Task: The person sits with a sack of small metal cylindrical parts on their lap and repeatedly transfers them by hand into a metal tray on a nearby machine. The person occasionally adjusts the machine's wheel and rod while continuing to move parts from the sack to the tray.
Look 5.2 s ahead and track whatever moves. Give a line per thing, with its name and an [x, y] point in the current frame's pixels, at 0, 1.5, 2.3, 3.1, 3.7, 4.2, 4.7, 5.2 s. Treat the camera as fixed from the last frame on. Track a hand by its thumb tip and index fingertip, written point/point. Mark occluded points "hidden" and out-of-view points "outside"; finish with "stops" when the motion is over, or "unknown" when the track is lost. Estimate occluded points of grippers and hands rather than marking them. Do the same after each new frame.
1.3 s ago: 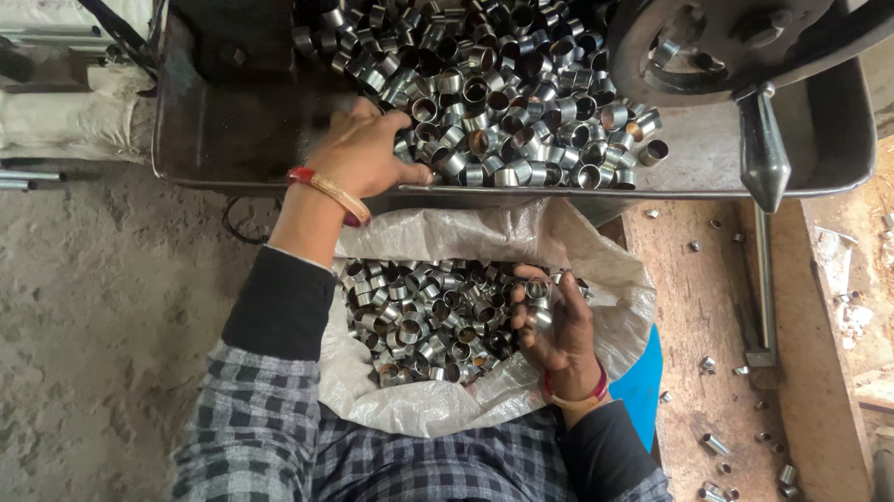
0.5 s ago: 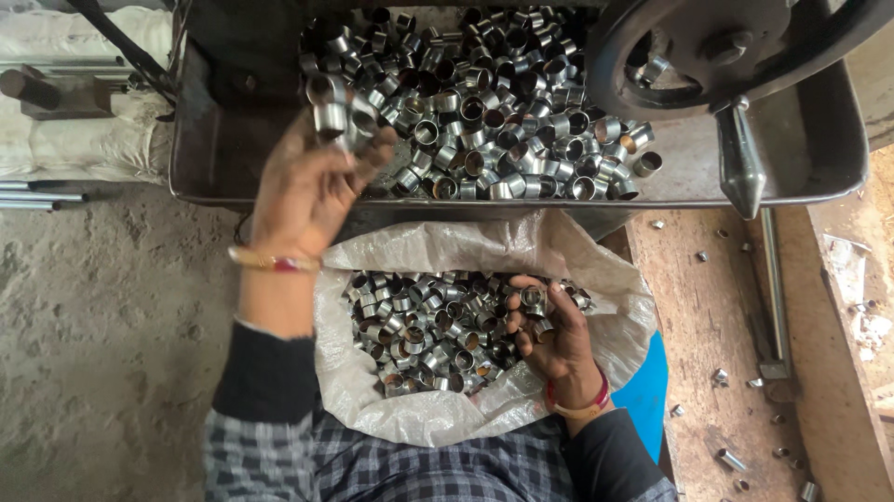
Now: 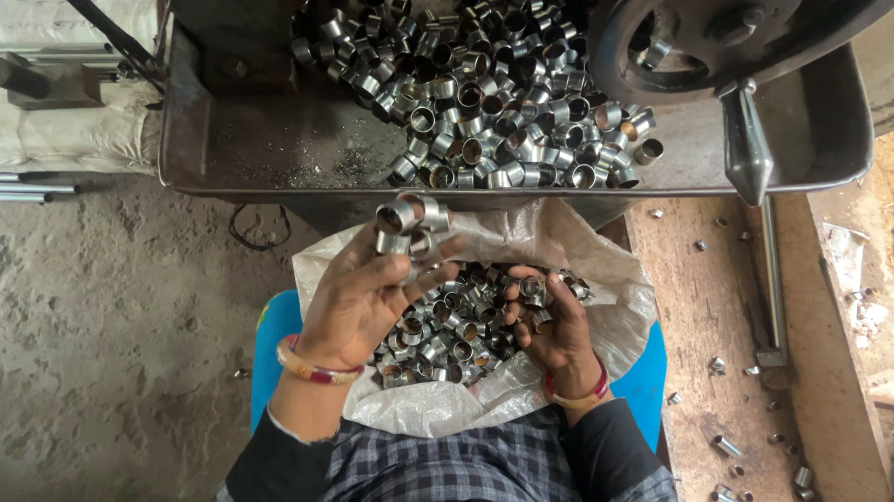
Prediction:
handful of metal rings: [535, 298] [529, 306] [545, 299] [500, 357] [535, 367] [535, 368] [560, 362] [560, 364]
handful of metal rings: [411, 229] [446, 335] [454, 333] hidden hidden hidden hidden hidden
handful of metal rings: hidden hidden hidden hidden [418, 124] [405, 128] [452, 309] hidden
left hand: [406, 259]/[421, 209] [441, 323]/[453, 309] [439, 325]/[462, 309] [489, 361]/[497, 318] [433, 170]/[437, 128] [427, 129]/[414, 96] [440, 298]/[468, 287] [428, 261]/[420, 250]
right hand: [554, 275]/[517, 273] [547, 283]/[519, 271] [571, 300]/[551, 282] [507, 347]/[491, 327] [546, 355]/[534, 344] [548, 357]/[536, 346] [571, 336]/[553, 331] [569, 337]/[554, 333]

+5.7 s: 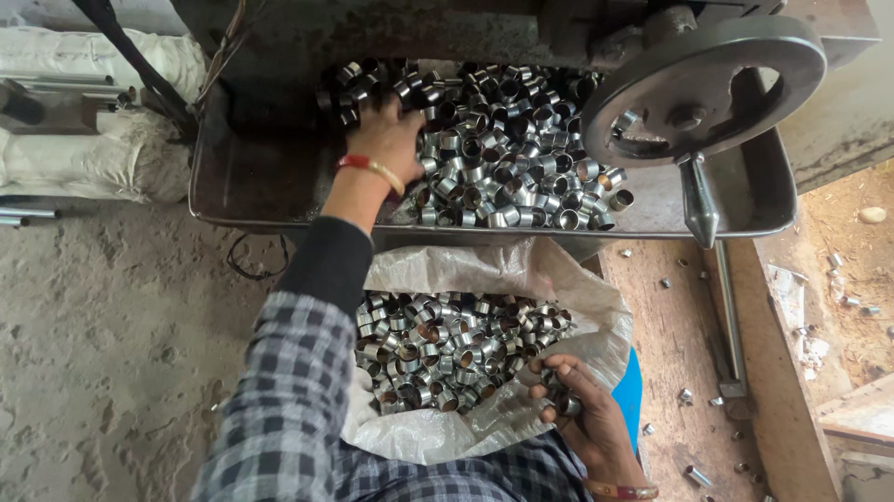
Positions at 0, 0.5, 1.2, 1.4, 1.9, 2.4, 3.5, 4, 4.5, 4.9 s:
handful of metal rings: [559, 392] [538, 388] [520, 348] hidden hidden hidden hidden hidden hidden hidden
handful of metal rings: [388, 100] [360, 125] [458, 346] [468, 362] [469, 358] hidden hidden hidden hidden hidden
handful of metal rings: hidden hidden hidden hidden hidden hidden [402, 146] [380, 159] [439, 303] [446, 339]
left hand: [422, 175]/[420, 115] [370, 124]/[368, 112] [437, 310]/[466, 313] [442, 322]/[475, 325] [489, 362]/[488, 335] [395, 220]/[361, 173] [418, 195]/[419, 153] [378, 131]/[379, 120] [406, 275]/[440, 274] [437, 329]/[453, 301]
right hand: [566, 366]/[552, 364] [542, 358]/[527, 358] [538, 360]/[530, 318] [489, 386]/[500, 317] [530, 365]/[532, 314] [611, 354]/[607, 333] [561, 362]/[547, 348] [563, 370]/[547, 361] [538, 367]/[518, 364] [543, 367]/[522, 366]

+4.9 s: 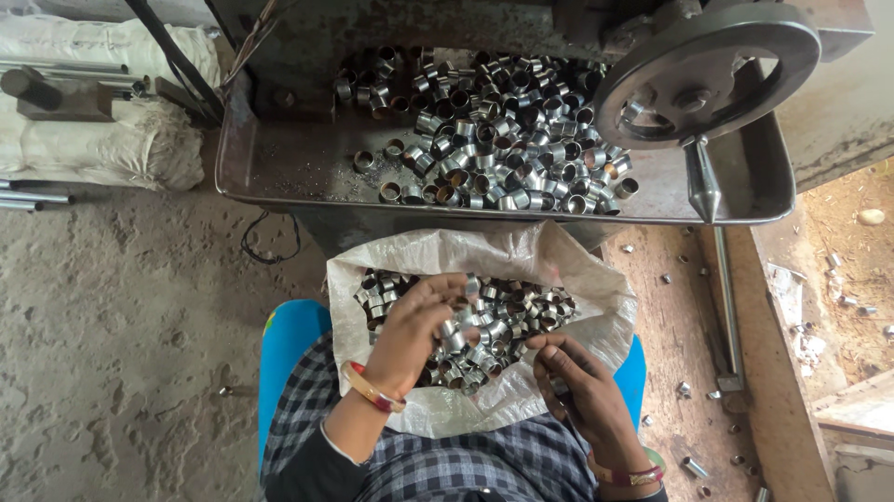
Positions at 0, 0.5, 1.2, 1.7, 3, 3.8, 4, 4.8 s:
handful of metal rings: [458, 318] [504, 357] hidden hidden hidden hidden hidden hidden
handful of metal rings: [383, 166] [383, 166] [376, 161] [373, 158] [449, 347] [454, 340] [452, 333] hidden
handful of metal rings: hidden hidden [613, 178] [613, 178] [608, 177] [491, 311] [522, 308] [541, 362]
left hand: [449, 308]/[464, 281] [504, 367]/[504, 328] [425, 199]/[390, 132] [383, 175]/[381, 158] [442, 313]/[457, 314] [453, 304]/[468, 295] [440, 298]/[467, 296] [441, 205]/[414, 151]
right hand: [552, 346]/[531, 346] [527, 363]/[502, 342] [526, 351]/[516, 342] [568, 336]/[555, 337] [603, 177]/[613, 158] [502, 313]/[484, 279] [529, 302]/[515, 284] [555, 351]/[528, 344]

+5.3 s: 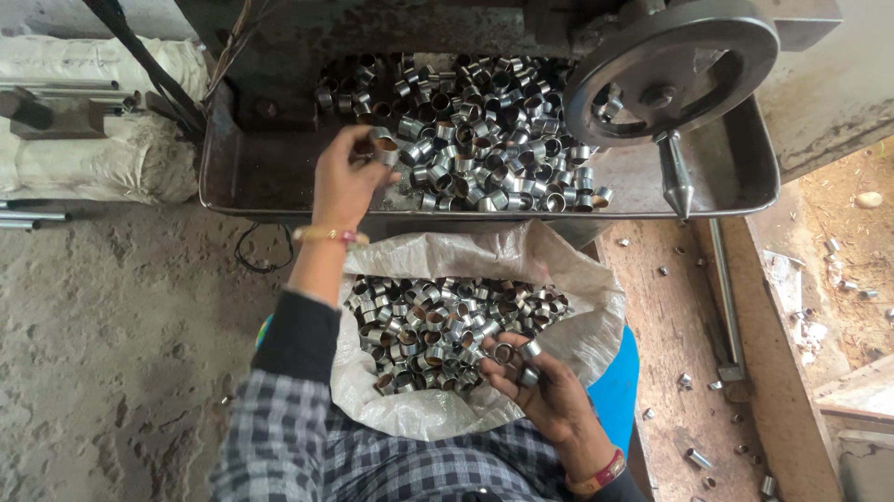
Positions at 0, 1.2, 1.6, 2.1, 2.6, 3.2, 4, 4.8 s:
handful of metal rings: [517, 360] [513, 364] [513, 380] hidden hidden hidden hidden hidden
handful of metal rings: [381, 148] [487, 369] [488, 380] [471, 349] [458, 354] [470, 360] [470, 355] [469, 370]
left hand: [389, 159]/[383, 134] [518, 398]/[510, 347] [514, 401]/[503, 365] [477, 358]/[478, 341] [459, 362]/[464, 341] [468, 367]/[473, 347] [465, 363]/[472, 342] [461, 378]/[476, 358]
right hand: [530, 349]/[504, 339] [514, 358]/[505, 329] [518, 367]/[497, 346] [597, 262]/[599, 246] [641, 177]/[649, 172] outside [834, 107]/[818, 108] [522, 178]/[554, 125]

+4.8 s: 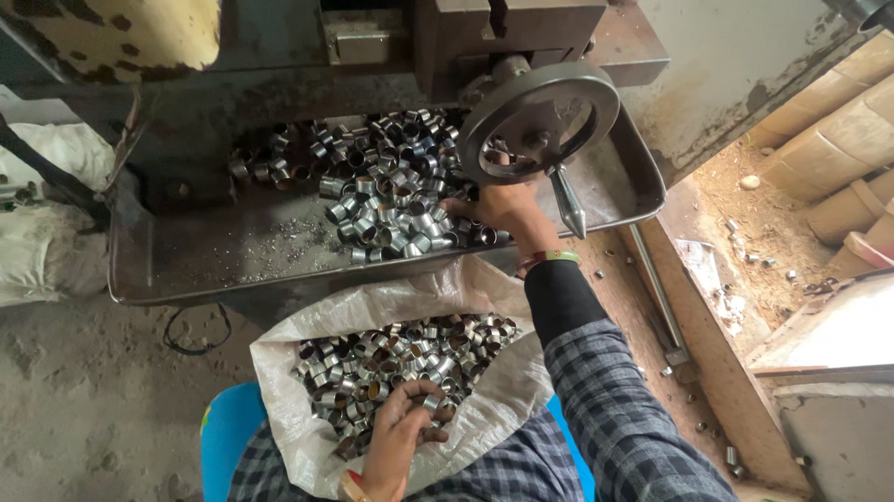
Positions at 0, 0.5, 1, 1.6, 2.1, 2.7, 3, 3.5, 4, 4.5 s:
handful of metal rings: [430, 406] [417, 411] [426, 395] [429, 401] [422, 397] [434, 383] [436, 376] hidden hidden hidden
handful of metal rings: [472, 199] [490, 196] [510, 239] [434, 352] [451, 361] [450, 366] hidden hidden hidden hidden
handful of metal rings: hidden hidden hidden hidden hidden hidden [344, 225] [357, 212] [339, 206] [335, 228]
handful of metal rings: hidden hidden hidden hidden hidden hidden [498, 227] [503, 204] [509, 198] [534, 229]
left hand: [424, 416]/[436, 392] [416, 415]/[424, 389] [404, 372]/[425, 371] [427, 377]/[437, 363] [409, 369]/[431, 358] [444, 382]/[449, 365] [450, 394]/[434, 362] [387, 241]/[357, 198] [353, 230]/[341, 194] [310, 224]/[317, 200]
right hand: [448, 212]/[468, 160] [479, 180]/[492, 163] [517, 189]/[508, 197] [426, 331]/[426, 326] [467, 318]/[449, 318] [462, 332]/[442, 330] [505, 300]/[486, 300] [501, 204]/[493, 188] [513, 203]/[510, 191] [537, 223]/[524, 202]

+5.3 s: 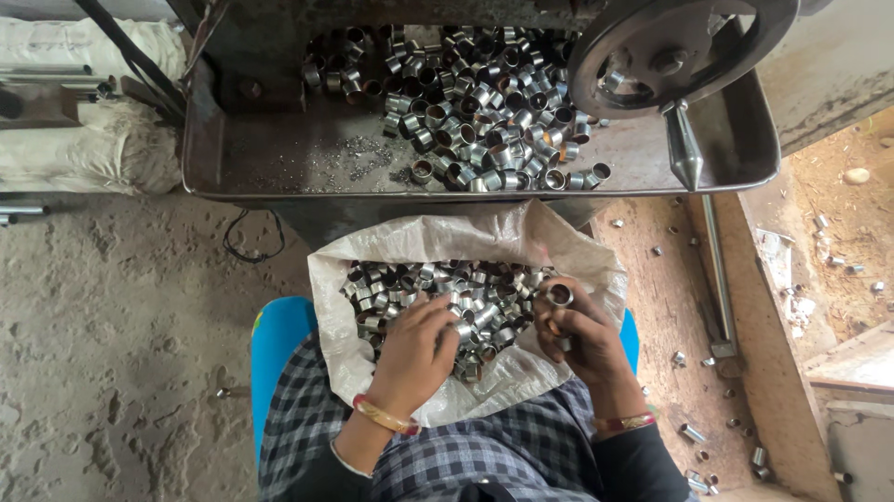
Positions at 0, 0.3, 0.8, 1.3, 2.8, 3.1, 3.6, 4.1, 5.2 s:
handful of metal rings: [560, 301] [510, 300] hidden hidden hidden hidden hidden hidden hidden
handful of metal rings: hidden hidden [575, 156] [579, 145] [504, 345] [501, 341] [499, 338] [518, 324] [506, 351]
handful of metal rings: hidden hidden hidden [460, 172] [480, 160] [482, 156] [451, 132] [448, 286] hidden
left hand: [450, 325]/[453, 316] [439, 307]/[471, 301] [429, 298]/[464, 292] [430, 299]/[457, 300] [509, 193]/[467, 147] [509, 186]/[482, 164] [468, 136]/[462, 110] [433, 266]/[458, 259] [474, 183]/[456, 147]
right hand: [561, 316]/[546, 287] [510, 319]/[498, 278] [555, 172]/[583, 137] [586, 128]/[591, 124] [525, 315]/[492, 317] [522, 311]/[481, 312] [515, 307]/[475, 306] [533, 300]/[500, 290] [521, 312]/[480, 319]

